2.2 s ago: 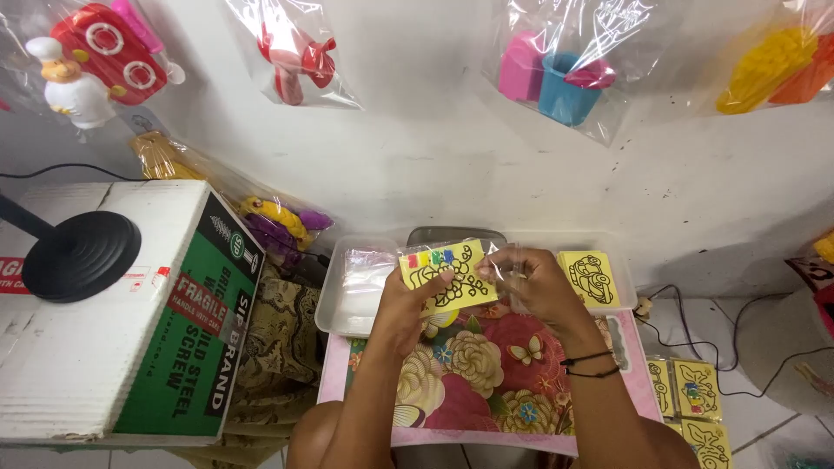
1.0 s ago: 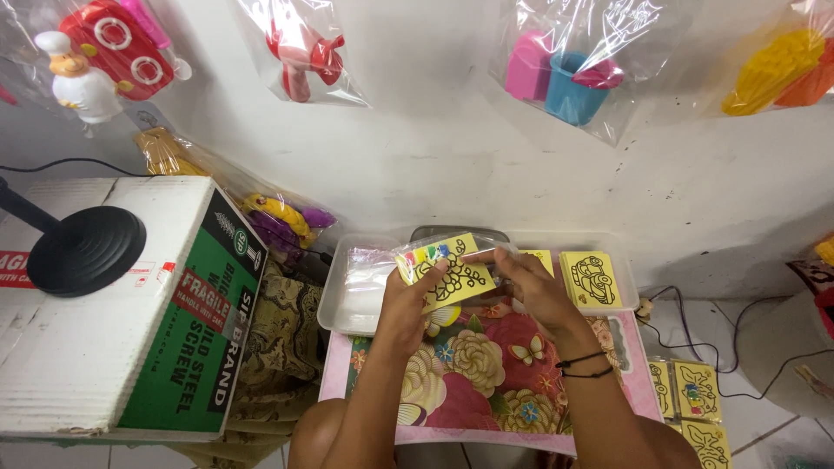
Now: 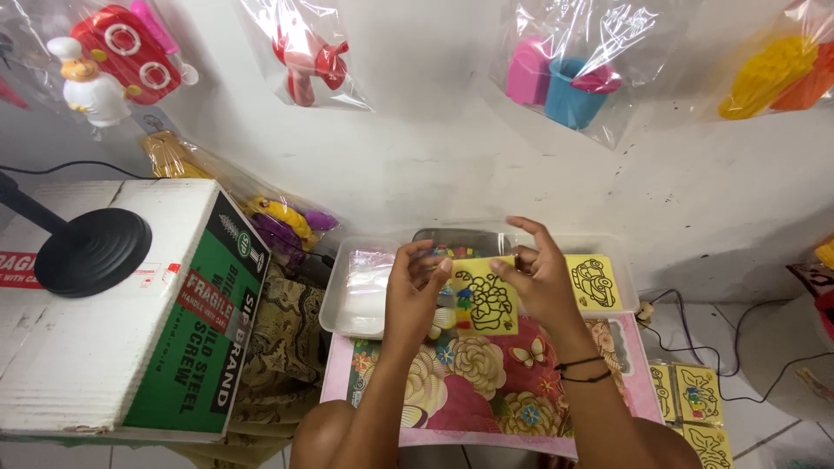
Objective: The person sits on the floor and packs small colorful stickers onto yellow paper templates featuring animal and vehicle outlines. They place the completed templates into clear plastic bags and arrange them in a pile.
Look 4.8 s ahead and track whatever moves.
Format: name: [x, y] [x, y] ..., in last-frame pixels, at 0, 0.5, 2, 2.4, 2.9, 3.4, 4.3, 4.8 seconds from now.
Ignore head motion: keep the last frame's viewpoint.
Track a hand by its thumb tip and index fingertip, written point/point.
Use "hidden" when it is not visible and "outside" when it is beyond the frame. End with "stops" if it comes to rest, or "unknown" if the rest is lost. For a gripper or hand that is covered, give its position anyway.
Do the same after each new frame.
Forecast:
yellow flower card in clear bag with stickers: [485, 296] [475, 287] [476, 282] [459, 271] [456, 276] [456, 282] [466, 284] [473, 293]
left hand: [448, 262]/[431, 242] [436, 261]/[436, 252] [461, 295]/[450, 236] [460, 287]/[426, 229] [464, 284]/[428, 230] [467, 285]/[432, 234] [428, 260]/[432, 259] [441, 263]/[441, 259]
right hand: [492, 266]/[511, 219] [486, 260]/[494, 228] [502, 249]/[504, 234] [488, 286]/[493, 219] [477, 295]/[475, 220] [485, 270]/[491, 226] [493, 263]/[496, 227] [497, 261]/[505, 222]

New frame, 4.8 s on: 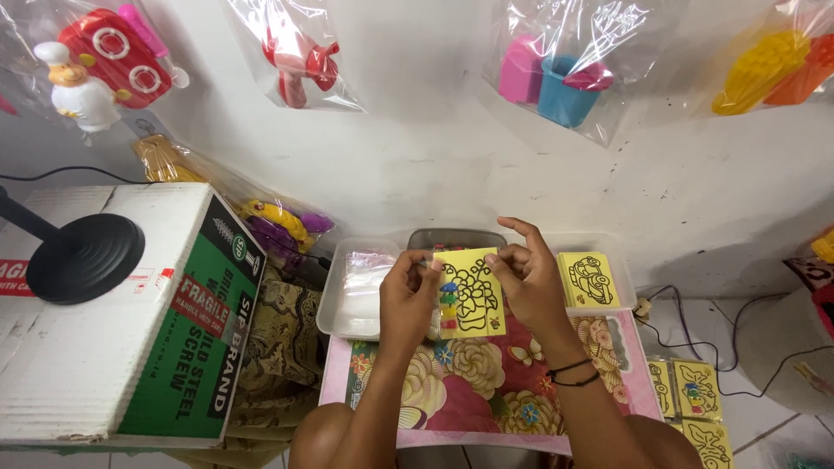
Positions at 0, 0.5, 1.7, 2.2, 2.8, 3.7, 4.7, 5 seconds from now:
yellow flower card in clear bag with stickers: [469, 292] [473, 293] [472, 300] [479, 298] [454, 277] [476, 272] [457, 274] [458, 271]
left hand: [436, 262]/[437, 259] [428, 255]/[438, 271] [437, 267]/[432, 250] [456, 276]/[454, 287] [427, 261]/[429, 268] [466, 280]/[455, 269] [443, 278]/[434, 274] [444, 277]/[437, 276]
right hand: [492, 259]/[499, 221] [493, 257]/[502, 221] [493, 263]/[501, 226] [505, 251]/[507, 226] [485, 274]/[489, 226] [497, 261]/[504, 230] [461, 294]/[479, 229] [472, 280]/[479, 230]

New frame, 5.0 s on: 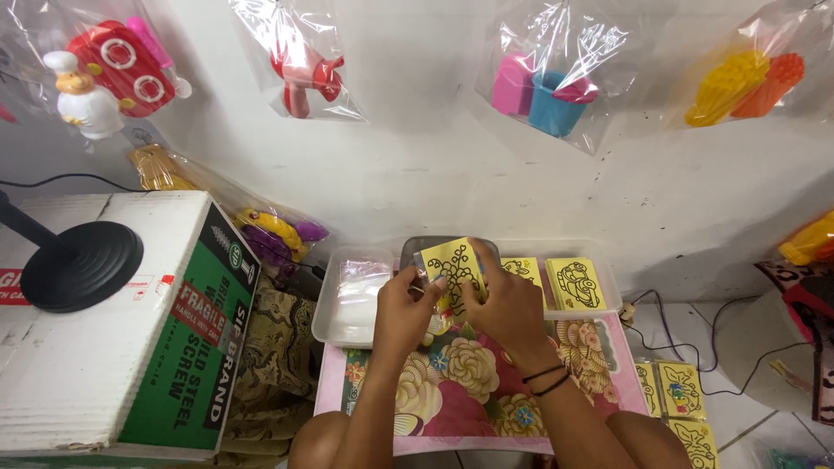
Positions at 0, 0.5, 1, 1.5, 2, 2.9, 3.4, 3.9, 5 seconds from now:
yellow flower card in clear bag with stickers: [453, 278] [456, 281] [483, 289] [567, 273] [720, 399] [696, 440] [689, 444] hidden hidden
left hand: [440, 284]/[432, 283] [438, 279]/[432, 283] [456, 291]/[450, 300] [457, 300]/[453, 304] [455, 325]/[452, 314] [436, 321]/[434, 316] [432, 317]/[428, 309] [421, 309]/[417, 299] [373, 308]/[373, 301]
right hand: [467, 286]/[473, 238] [488, 265]/[501, 225] [493, 278]/[508, 232] [585, 265]/[604, 228] [733, 394]/[762, 369] [709, 439]/[724, 430] [701, 428]/[720, 415] [670, 277]/[682, 255] [444, 358]/[402, 342]

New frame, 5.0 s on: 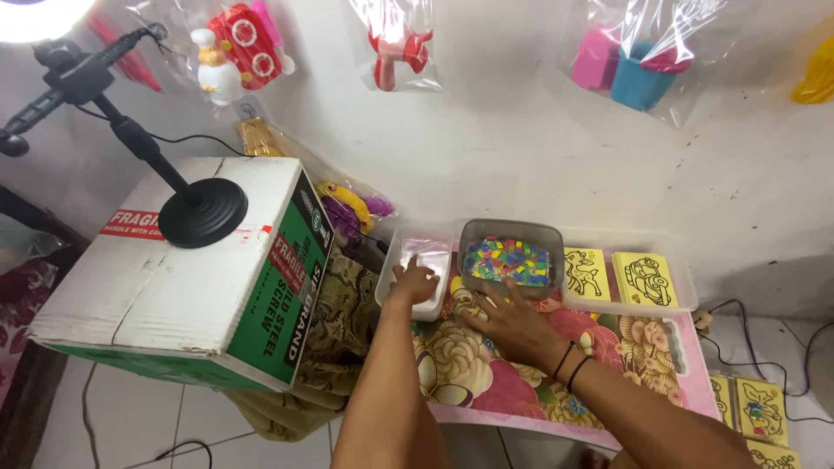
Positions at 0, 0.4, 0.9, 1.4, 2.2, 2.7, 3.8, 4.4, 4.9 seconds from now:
clear plastic bag: [424, 270] [422, 267] [440, 237] [538, 219] [543, 230] [552, 252] [547, 234] [539, 235] [532, 235]
left hand: [435, 279]/[434, 274] [437, 286]/[426, 283] [445, 251]/[438, 250] [536, 278]/[553, 274] [517, 262]/[512, 263] [515, 263]/[509, 275] [494, 240]/[503, 256] [503, 245]/[495, 256] [500, 247]/[498, 258]
right hand: [502, 332]/[463, 310] [505, 312]/[477, 290] [533, 277]/[527, 239] [543, 250]/[559, 216] [560, 238]/[569, 210] [555, 247]/[548, 249] [572, 233]/[564, 242] [585, 222]/[573, 235] [594, 213]/[561, 213]

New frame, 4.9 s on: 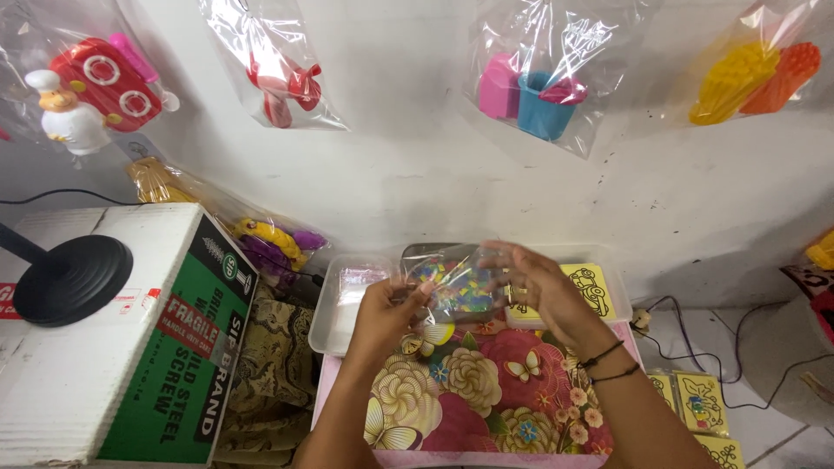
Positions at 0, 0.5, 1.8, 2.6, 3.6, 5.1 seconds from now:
yellow deer card: [521, 297] [524, 287] [549, 230] [539, 235] [524, 237] [464, 271]
clear plastic bag: [450, 283] [451, 273] [448, 272] [439, 273] [432, 267] [458, 268]
left hand: [428, 287]/[429, 297] [414, 273]/[418, 284] [413, 273]/[419, 286] [415, 276]/[421, 288] [412, 273]/[417, 282] [432, 294]/[433, 274]
right hand: [514, 246]/[485, 244] [530, 298]/[535, 293] [560, 252]/[590, 217] [542, 250]/[565, 228] [546, 246]/[555, 234] [489, 275]/[496, 245]

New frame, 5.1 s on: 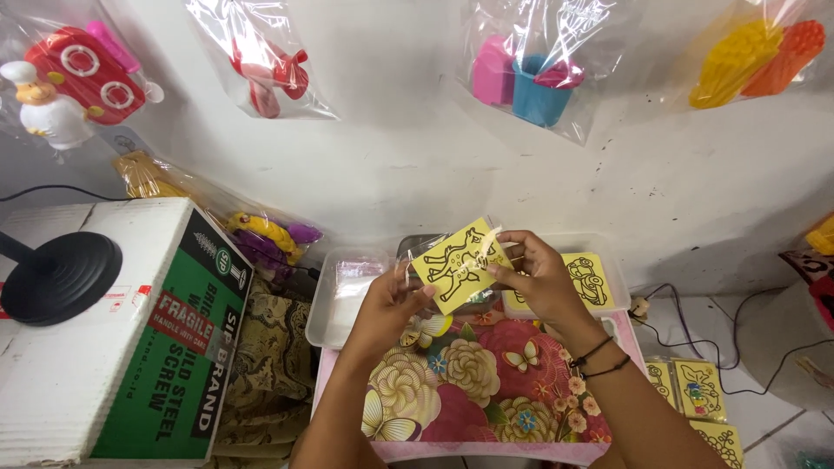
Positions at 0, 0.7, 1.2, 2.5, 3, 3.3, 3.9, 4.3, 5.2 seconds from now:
yellow deer card: [461, 266] [433, 281] [426, 282] [425, 295] [409, 278] [405, 278] [407, 280] [413, 282] [455, 329]
clear plastic bag: [456, 263] [442, 275] [435, 277] [436, 280] [416, 264] [412, 264] [414, 265] [423, 270] [466, 313]
left hand: [430, 289]/[431, 269] [428, 292]/[424, 271] [426, 292]/[422, 279] [420, 305]/[416, 280] [411, 288]/[398, 264] [405, 287]/[395, 265] [405, 288]/[395, 264] [413, 294]/[401, 266] [445, 340]/[451, 312]
right hand: [487, 269]/[494, 239] [479, 279]/[476, 261] [476, 283]/[470, 269] [481, 262]/[479, 270] [471, 303]/[476, 299] [472, 313]/[482, 312] [476, 311]/[478, 301] [488, 273]/[481, 264] [495, 288]/[498, 281]

